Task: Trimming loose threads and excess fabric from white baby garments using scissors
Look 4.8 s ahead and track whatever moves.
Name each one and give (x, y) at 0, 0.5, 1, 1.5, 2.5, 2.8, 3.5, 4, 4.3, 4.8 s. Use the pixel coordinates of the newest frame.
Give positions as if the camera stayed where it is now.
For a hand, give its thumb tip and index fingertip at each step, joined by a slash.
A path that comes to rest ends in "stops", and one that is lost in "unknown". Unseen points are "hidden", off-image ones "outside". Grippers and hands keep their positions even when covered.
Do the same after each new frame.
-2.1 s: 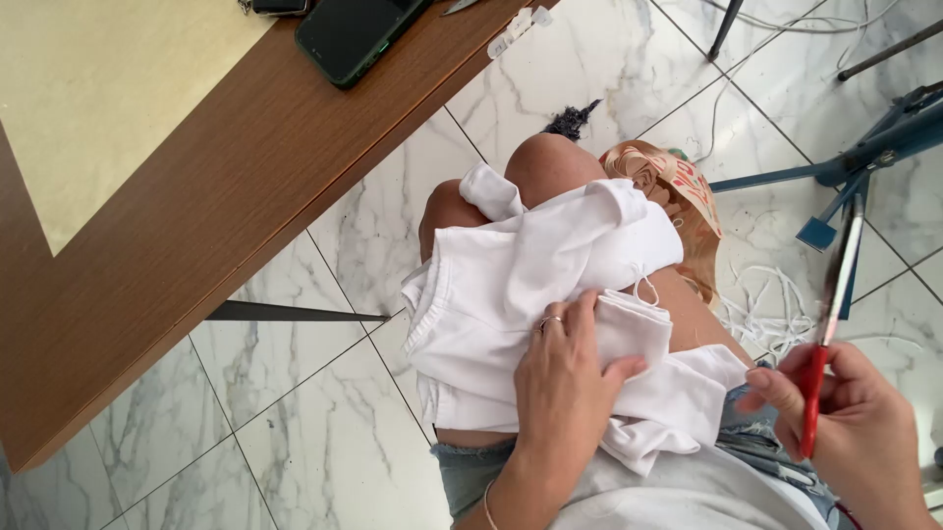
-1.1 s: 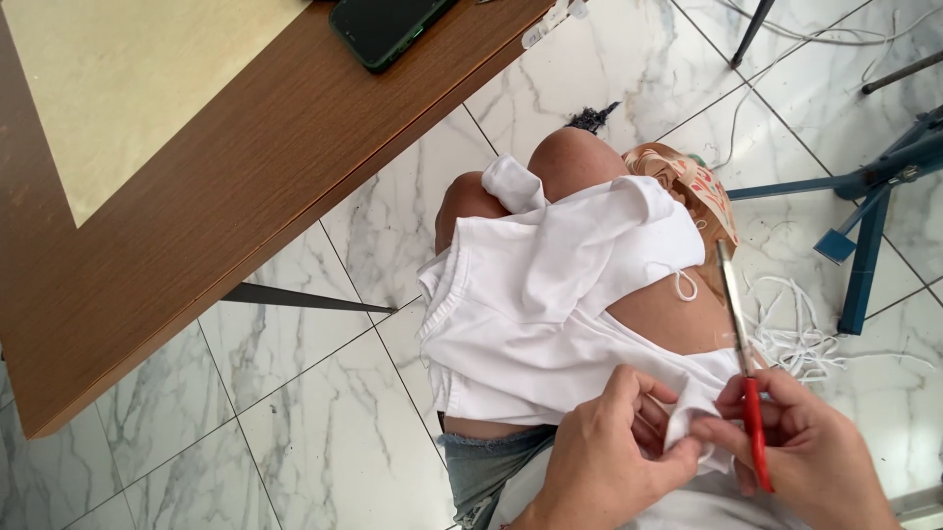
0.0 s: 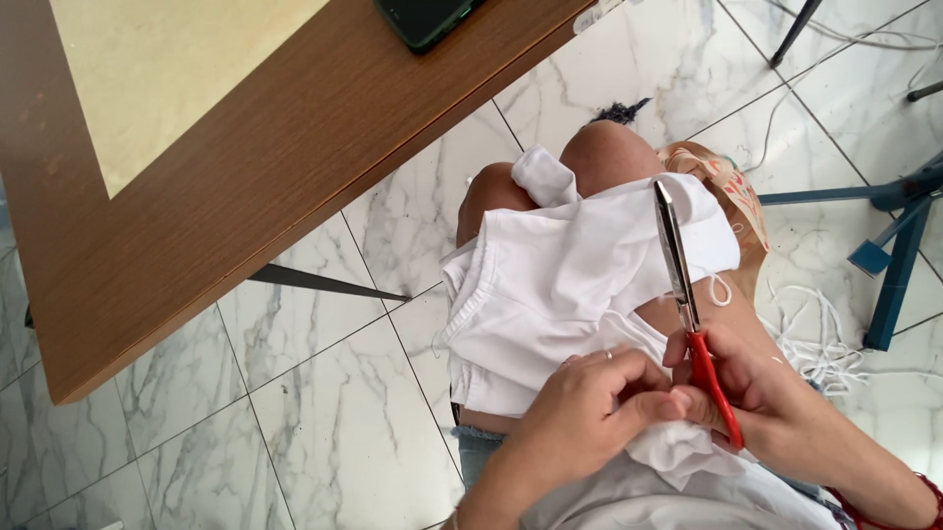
red-handled scissors: (694, 327) (675, 322) (797, 299) (809, 402) (781, 385) (781, 390) (774, 381) (765, 383) (758, 378) (774, 393)
left hand: (684, 400)/(657, 399) (613, 420)/(616, 427) (647, 378)/(643, 343) (703, 317)/(690, 276) (722, 349)/(690, 283) (708, 330)/(682, 280) (717, 335)/(681, 278) (707, 336)/(666, 277) (705, 331)/(666, 274) (705, 329)/(680, 275)
right hand: (678, 396)/(667, 382) (669, 394)/(676, 391) (738, 360)/(756, 334) (769, 460)/(830, 417) (747, 448)/(796, 398) (823, 455)/(806, 399) (778, 428)/(797, 394) (753, 436)/(792, 391) (792, 446)/(784, 387) (758, 438)/(800, 408)

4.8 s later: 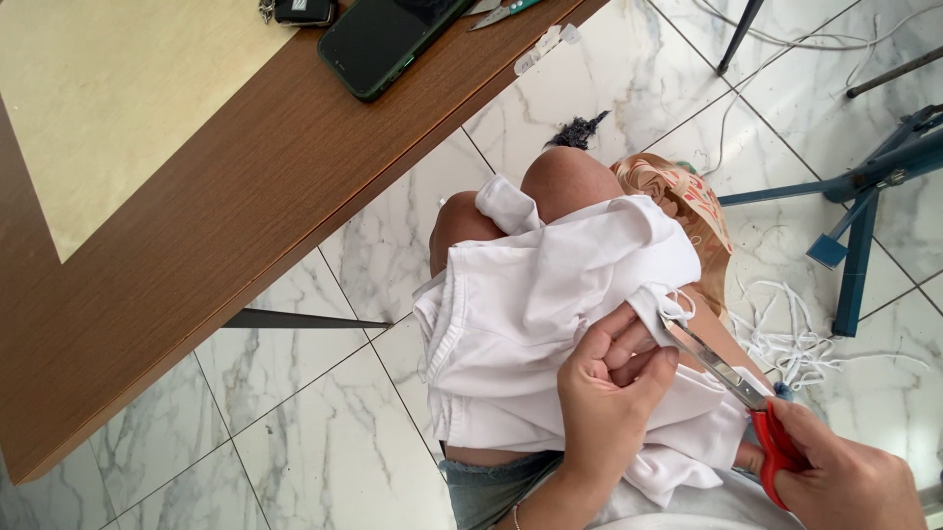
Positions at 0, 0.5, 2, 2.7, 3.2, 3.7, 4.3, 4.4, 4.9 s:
red-handled scissors: (753, 400) (734, 382) (738, 354) (797, 399) (766, 409) (760, 396) (759, 401) (754, 392) (759, 390)
left hand: (674, 353)/(647, 299) (676, 356)/(643, 302) (667, 399)/(677, 407) (566, 420)/(629, 312) (560, 413)/(616, 304) (587, 408)/(639, 303) (603, 415)/(640, 306) (612, 421)/(647, 310) (651, 363)/(659, 304)
right hand: (742, 448)/(779, 414) (779, 448)/(760, 389) (689, 362)/(721, 360) (755, 448)/(794, 407) (745, 467)/(787, 413) (811, 450)/(785, 401) (734, 463)/(782, 408) (736, 444)/(772, 400) (782, 430)/(783, 400)

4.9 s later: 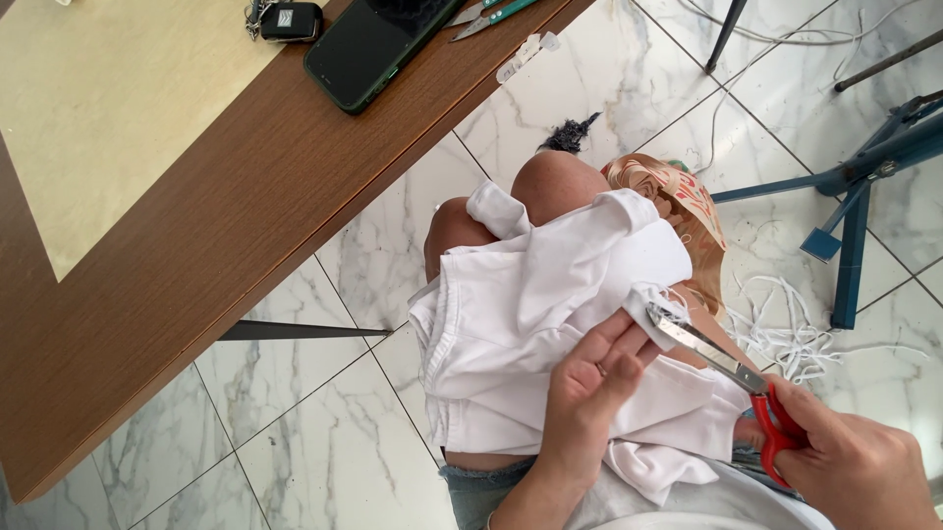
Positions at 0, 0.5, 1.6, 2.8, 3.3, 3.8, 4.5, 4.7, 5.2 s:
red-handled scissors: (753, 383) (749, 387) (729, 364) (641, 447) (632, 433) (636, 422) (628, 428) stops
white baby pants with rolled cuff: (530, 324) (532, 326) (525, 323) (485, 319) (502, 323) (502, 322) (512, 319) (518, 318) (522, 320)
left hand: (636, 359)/(645, 300) (680, 373)/(644, 304) (681, 380)/(638, 301) (581, 383)/(567, 272) (603, 326)/(590, 271) (606, 338)/(600, 279) (598, 364)/(618, 351) (597, 363)/(607, 349) (649, 402)/(641, 367)
right hand: (776, 422)/(777, 392) (751, 422)/(766, 393) (742, 402)/(756, 368) (702, 476)/(651, 430) (709, 454)/(636, 415) (732, 435)/(661, 417) (639, 358)/(631, 338) (715, 299)/(701, 312) (661, 387)/(632, 365)

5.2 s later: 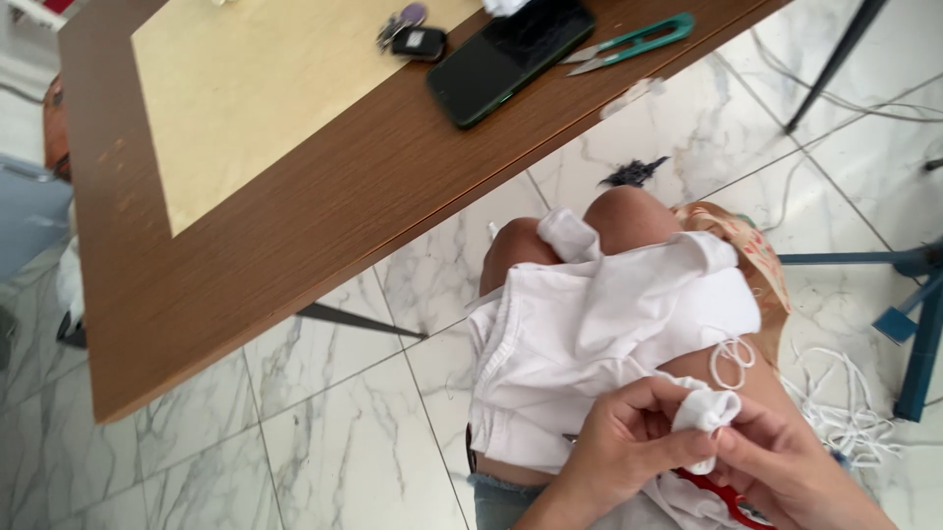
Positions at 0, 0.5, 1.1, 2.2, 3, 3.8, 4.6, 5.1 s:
white baby pants with rolled cuff: (586, 342) (592, 348) (512, 366) (606, 469) (483, 415) (315, 194) stops
left hand: (711, 442)/(704, 408) (510, 307)/(474, 280) (279, 399)/(317, 364) (475, 493)/outside (429, 438)/(447, 391) (452, 310)/(472, 295) (517, 372)/(511, 369) (501, 368)/(480, 359)
right hand: (714, 435)/(684, 408) (825, 431)/(795, 372) (702, 310)/(688, 297) (698, 479)/(694, 450) (655, 509)/(641, 389) (695, 383)/(695, 361) unknown

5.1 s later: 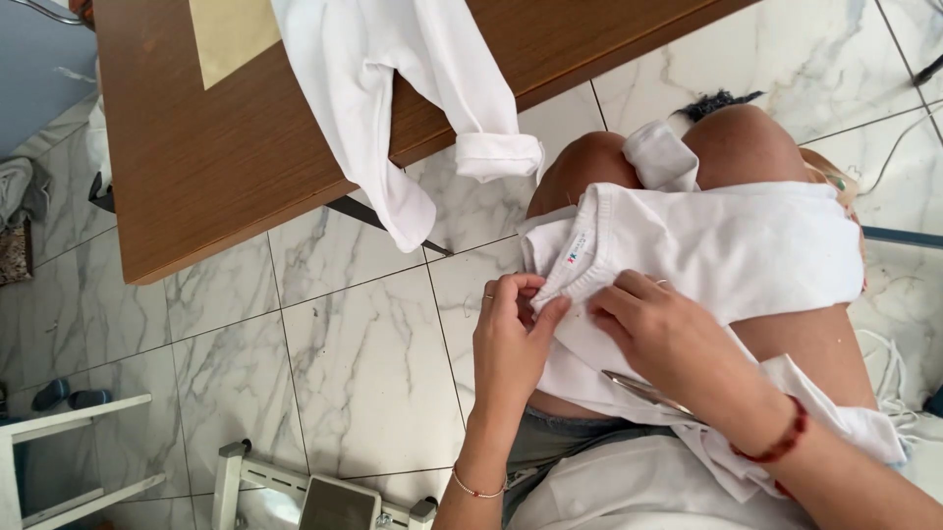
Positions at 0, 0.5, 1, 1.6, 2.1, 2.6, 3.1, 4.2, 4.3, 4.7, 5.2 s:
white baby pants with waistband label: (681, 265) (673, 252) (668, 249) (668, 256) (668, 256) (696, 261) (659, 253) (650, 254) (651, 256) (650, 258) (659, 257)
green thread snips: outside outside outside outside outside outside hidden hidden (866, 90) (702, 347) (714, 351)
left hand: (564, 300)/(540, 287) (551, 282)/(542, 281) (551, 281)/(541, 280) (553, 286)/(540, 281) (561, 289)/(557, 292) (598, 294)/(596, 277) (625, 320)/(637, 325) (613, 302)/(607, 336) (609, 300)/(606, 336) (622, 308)/(614, 344) (622, 307)/(619, 347)
right hand: (599, 322)/(599, 315) (582, 307)/(587, 297) (582, 299)/(592, 299) (591, 332)/(600, 333) (588, 344)/(600, 357) (866, 49)/(893, 58) (791, 70)/(803, 89) unknown

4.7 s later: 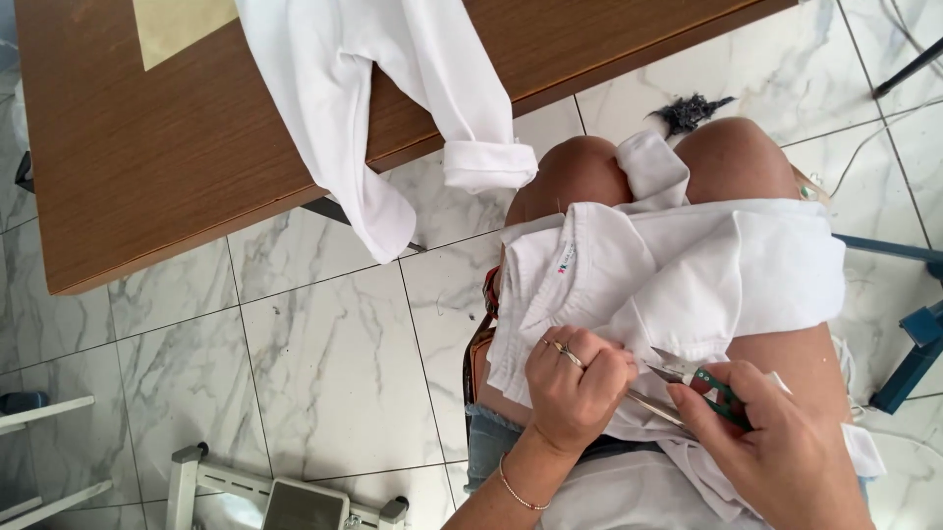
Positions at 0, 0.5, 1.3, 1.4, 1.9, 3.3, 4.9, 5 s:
white baby pants with waistband label: (656, 291) (661, 289) (665, 290) (665, 288) (666, 293) (666, 278) (694, 274) (706, 270)
green thread snips: (704, 383) (710, 385) (697, 375) (699, 377) (712, 387) outside outside outside
left hand: (620, 339)/(610, 376) (619, 336)/(615, 379) (606, 342)/(613, 380) (608, 340)/(616, 378) (614, 341)/(625, 385) (803, 333)/(848, 308) (689, 339)/(672, 332) (768, 358)/(755, 354)
right hand: (684, 402)/(707, 384) (688, 395)/(713, 410) (675, 383)/(688, 388) (679, 383)/(685, 386) (712, 406)/(666, 362) outside (917, 318)/(900, 336) outside

